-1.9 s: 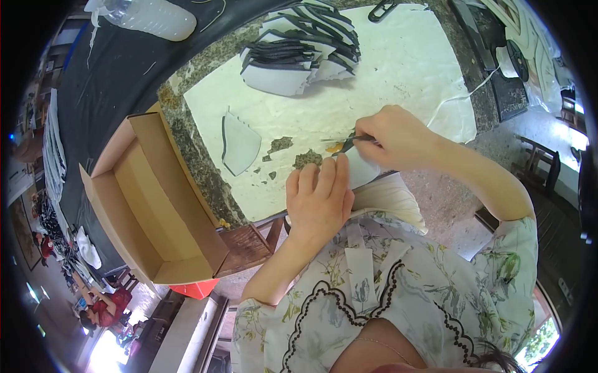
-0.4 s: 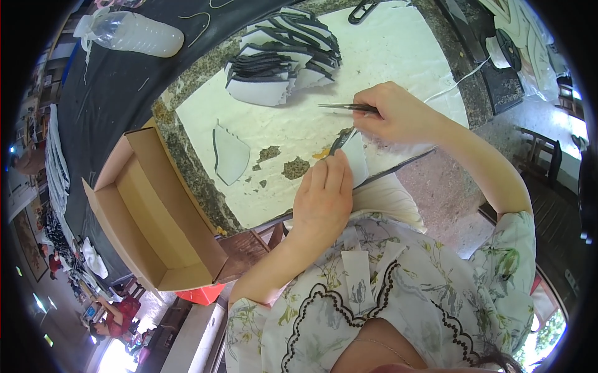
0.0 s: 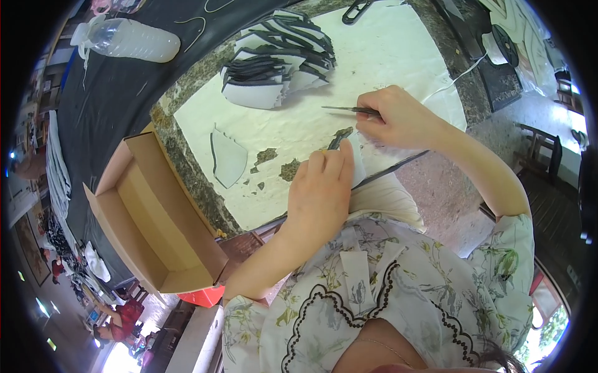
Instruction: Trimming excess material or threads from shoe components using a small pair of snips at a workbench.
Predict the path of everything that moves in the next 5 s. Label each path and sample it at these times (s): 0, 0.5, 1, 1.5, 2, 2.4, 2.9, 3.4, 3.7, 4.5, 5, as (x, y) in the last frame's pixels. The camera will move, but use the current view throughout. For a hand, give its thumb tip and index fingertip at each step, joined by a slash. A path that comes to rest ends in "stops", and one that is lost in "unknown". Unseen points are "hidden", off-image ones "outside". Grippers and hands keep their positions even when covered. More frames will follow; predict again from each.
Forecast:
small black thread snips: (357, 110) (355, 114) (374, 144) (384, 153) (416, 56) (441, 151) (390, 201) (380, 204) (411, 186) (296, 188) (283, 152)
thin white tape strip: (444, 88) (444, 92) (428, 102) (421, 109) (442, 33) (429, 137) (414, 151) (417, 147) (422, 141) (371, 143) (368, 117)
grey fabric piece with black edge: (352, 159) (354, 160) (346, 163) (345, 170) (348, 163) (348, 155) (349, 148) (316, 115) (286, 165) (273, 179) (299, 188)
grey fabric piece with black edge: hidden hidden hidden hidden hidden hidden hidden (351, 162) (341, 173) stops
left hand: (339, 185)/(345, 141) (335, 186)/(352, 136) (333, 196)/(337, 164) (333, 205)/(329, 197) (347, 189)/(344, 174) (350, 175)/(349, 155) (335, 178)/(344, 162) (285, 122)/(293, 110) (276, 204)/(280, 190) (261, 213)/(265, 215) (296, 203)/(286, 191)
right hand: (363, 122)/(374, 119) (371, 119)/(366, 110) (379, 153)/(388, 149) (383, 156)/(392, 154) (405, 55)/(403, 47) (419, 151)/(414, 153) (381, 200)/(377, 188) (372, 192)/(362, 183) (383, 186)/(379, 172) (284, 210)/(293, 204) (285, 174)/(295, 170)

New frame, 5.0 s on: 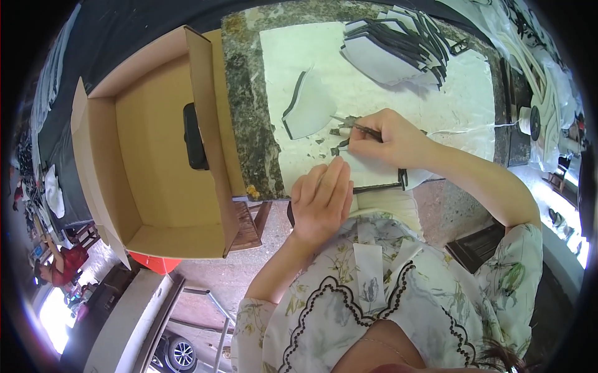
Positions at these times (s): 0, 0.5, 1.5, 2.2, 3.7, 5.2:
small black thread snips: (360, 128) (356, 132) (362, 116) (368, 107) (436, 119) (418, 133)
thin white tape strip: (448, 131) (450, 132) (505, 121) (476, 116) (482, 113) (497, 158)
grey fabric piece with black edge: (366, 168) (368, 169) (374, 156) (379, 152) (375, 154) (284, 95)
grey fabric piece with black edge: (416, 177) (416, 177) (416, 177) (416, 177) (416, 177) (421, 165)
left hand: (346, 183)/(345, 167) (346, 175)/(345, 157) (348, 168)/(356, 139) (352, 164)/(363, 126) (361, 178)/(364, 147) (405, 149)/(404, 152)
right hand: (356, 150)/(361, 150) (351, 148)/(358, 149) (372, 129)/(380, 122) (378, 117)/(384, 109) (420, 122)/(432, 109) (432, 122)/(400, 126)

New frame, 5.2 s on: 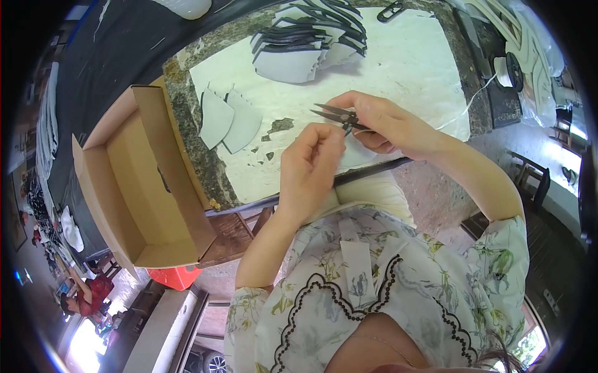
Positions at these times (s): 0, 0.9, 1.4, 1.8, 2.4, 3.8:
small black thread snips: (344, 117) (341, 128) (347, 133) (354, 128) (349, 121) (414, 100)
thin white tape strip: (453, 119) (468, 96) (468, 92) (450, 99) stops
grey fabric piece with black edge: (357, 149) (350, 154) (353, 154) (360, 150) (361, 147) (361, 138)
left hand: (339, 137)/(342, 139) (332, 175)/(337, 162) (339, 169)/(338, 153) (338, 170)/(344, 142) (339, 171)/(350, 137) (346, 155)/(356, 125)
right hand: (350, 102)/(328, 115) (347, 140)/(357, 140) (356, 140)/(365, 138) (364, 134)/(373, 131) (362, 124)/(372, 122) (415, 112)/(421, 115)

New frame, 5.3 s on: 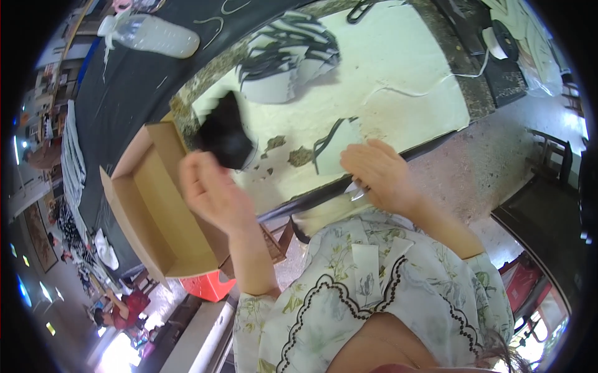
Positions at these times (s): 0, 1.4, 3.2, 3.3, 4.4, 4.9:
small black thread snips: (357, 190) (345, 134) (343, 128) (343, 128) (351, 105) (358, 111)
thin white tape strip: (428, 90) (458, 114) (474, 94) stops
grey fabric piece with black edge: (224, 132) (241, 156) stops
grey fabric piece with black edge: (336, 147) (351, 159) (353, 158) (353, 158) (357, 148) (363, 155)
left hand: (203, 154)/(208, 151) (339, 189)/(339, 174) (336, 179)/(336, 156) (336, 179)/(336, 155) (340, 171)/(342, 136) (342, 179)/(350, 135)
right hand: (359, 177)/(346, 162) (342, 143)/(347, 143) (350, 132)/(357, 128) (350, 132)/(357, 128) (356, 115)/(364, 110) (363, 120)/(371, 116)

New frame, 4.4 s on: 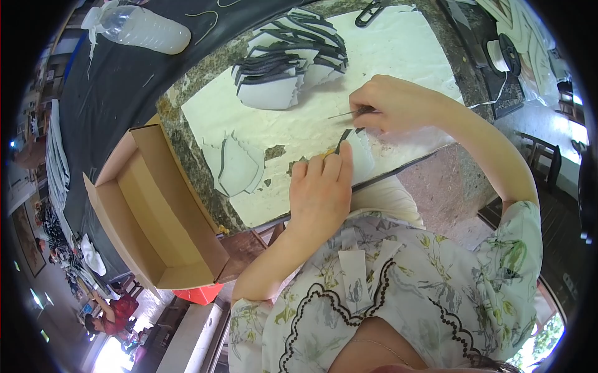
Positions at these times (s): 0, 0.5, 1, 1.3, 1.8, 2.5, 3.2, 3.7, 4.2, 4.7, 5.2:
small black thread snips: (355, 113) (362, 119) (365, 120) (419, 89) (379, 139) (386, 141) (362, 110) (357, 147) (361, 146) (366, 138) (365, 135)
thin white tape strip: (484, 104) (479, 105) (479, 107) (477, 103) (449, 126) (449, 121) (457, 103) (451, 123) (455, 116) (463, 111) (469, 106)
grey fabric piece with black edge: (358, 157) (364, 164) (364, 166) (360, 166) (360, 165) (293, 153) (239, 166) stops
grey fabric piece with black edge: hidden hidden hidden hidden hidden (352, 165) (364, 161) (359, 170) (361, 169) (368, 163) (371, 162)
left hand: (340, 180)/(344, 145) (341, 188)/(353, 144) (342, 189)/(356, 144) (339, 191)/(352, 148) (339, 191)/(347, 158) (261, 180)/(260, 172) (359, 196)/(357, 174) (349, 192)/(354, 174) (351, 188)/(348, 166) (350, 181)/(350, 156) (351, 185)/(355, 153)
right hand: (360, 123)/(368, 119) (367, 128)/(375, 124) (370, 128)/(378, 125) (403, 107)/(410, 93) (373, 142)/(386, 137) (370, 156)/(391, 134) (354, 127)/(356, 129) (362, 155)/(368, 158) (368, 153)/(378, 160) (375, 145)/(383, 145) (372, 141)/(379, 137)

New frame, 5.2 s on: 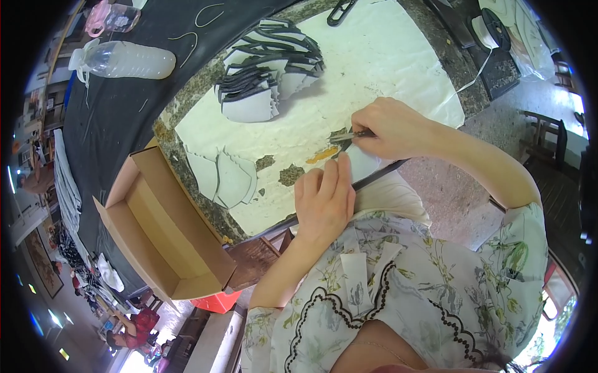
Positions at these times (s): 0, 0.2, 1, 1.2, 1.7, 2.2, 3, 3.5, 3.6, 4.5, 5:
small black thread snips: (353, 135) (353, 128) (360, 112) (360, 113) (380, 104) (382, 129) (387, 181) (395, 165) (437, 136) (415, 201) (413, 182)
thin white tape strip: (458, 90) (455, 89) (457, 85) (457, 85) (459, 86) (441, 97) (426, 90) (474, 106) (482, 85) (468, 126) (460, 118)
grey fabric piece with black edge: (361, 162) (362, 159) (367, 152) (368, 152) (373, 153) (366, 151) (350, 149) (237, 170) (229, 178) stops
left hand: (345, 187)/(345, 155) (346, 189)/(347, 152) (349, 185)/(353, 143) (350, 178)/(354, 138) (351, 165)/(361, 126) (344, 172)/(348, 144) (344, 165)/(346, 165) (251, 193)/(238, 183) (268, 201)/(255, 189) (367, 207)/(370, 224) (353, 197)/(360, 216)
right hand: (361, 140)/(368, 135) (360, 136)/(368, 131) (368, 120)/(381, 120) (369, 120)/(379, 118) (380, 109)/(384, 97) (382, 132)/(394, 127) (383, 178)/(370, 162) (399, 161)/(382, 143) (426, 125)/(415, 112) (420, 193)/(410, 189) (418, 174)/(405, 172)

